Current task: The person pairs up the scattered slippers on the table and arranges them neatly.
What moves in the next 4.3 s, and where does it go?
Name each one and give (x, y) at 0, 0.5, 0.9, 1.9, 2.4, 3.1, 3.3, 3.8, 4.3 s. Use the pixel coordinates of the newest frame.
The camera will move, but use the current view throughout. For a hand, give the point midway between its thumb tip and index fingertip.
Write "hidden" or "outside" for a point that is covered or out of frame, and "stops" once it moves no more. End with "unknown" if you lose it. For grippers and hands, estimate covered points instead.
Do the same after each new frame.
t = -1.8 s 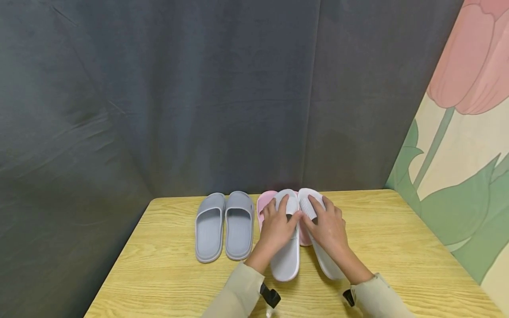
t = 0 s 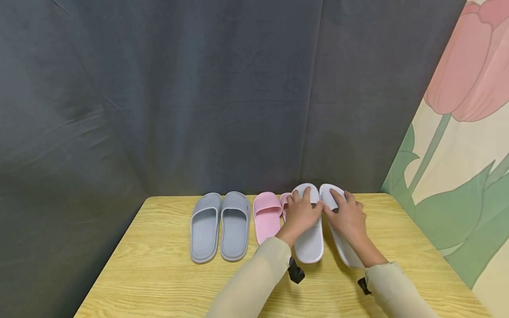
light gray slipper: (308, 224) (315, 224) (320, 226) (328, 226) stops
light gray slipper: (341, 226) (350, 224) (352, 226) (361, 228) (363, 231) (360, 229) stops
left hand: (321, 194) (328, 194) (333, 196) (343, 198) (345, 201) (342, 201) (343, 201) (340, 202) (338, 203)
right hand: (334, 197) (343, 196) (345, 197) (354, 200) stops

